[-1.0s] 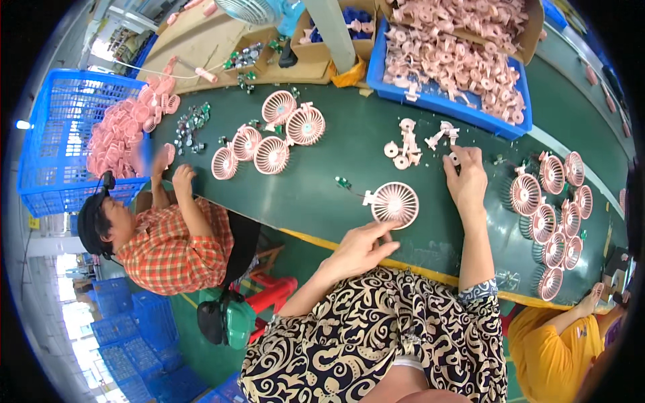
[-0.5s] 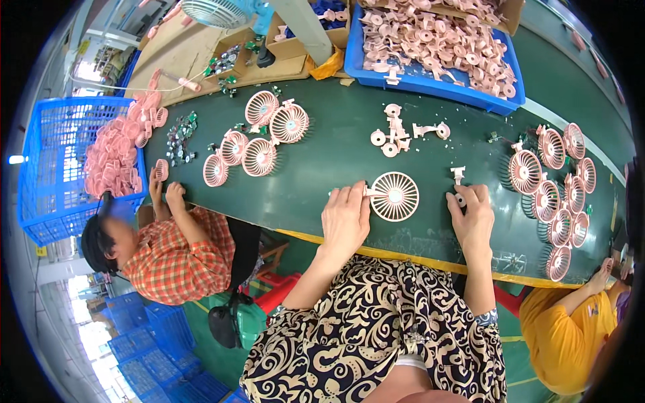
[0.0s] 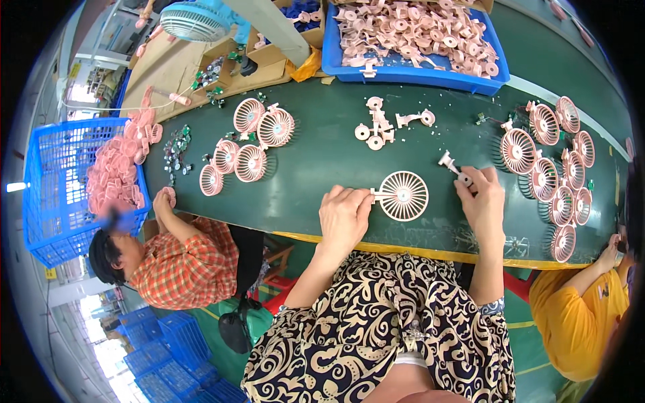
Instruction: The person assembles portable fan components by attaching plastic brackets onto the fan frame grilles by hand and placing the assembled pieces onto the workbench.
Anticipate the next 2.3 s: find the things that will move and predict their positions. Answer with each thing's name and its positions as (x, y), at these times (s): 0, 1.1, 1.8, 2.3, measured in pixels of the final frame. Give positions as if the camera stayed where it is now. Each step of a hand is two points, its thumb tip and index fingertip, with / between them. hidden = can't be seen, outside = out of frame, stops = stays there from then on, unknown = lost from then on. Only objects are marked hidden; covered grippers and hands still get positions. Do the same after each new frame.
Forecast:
pink round fan grille with wired circuit board: (403, 195) (406, 199) (451, 198) (523, 197)
pink round fan grille: (275, 127) (275, 127) (275, 127) (330, 151)
left hand: (369, 196)/(367, 193) (379, 190)/(372, 199) (363, 162)/(349, 144) (371, 189)/(349, 154)
right hand: (462, 183)/(466, 169) (406, 201)/(411, 199) (445, 224)/(455, 198) (470, 177)/(477, 159)

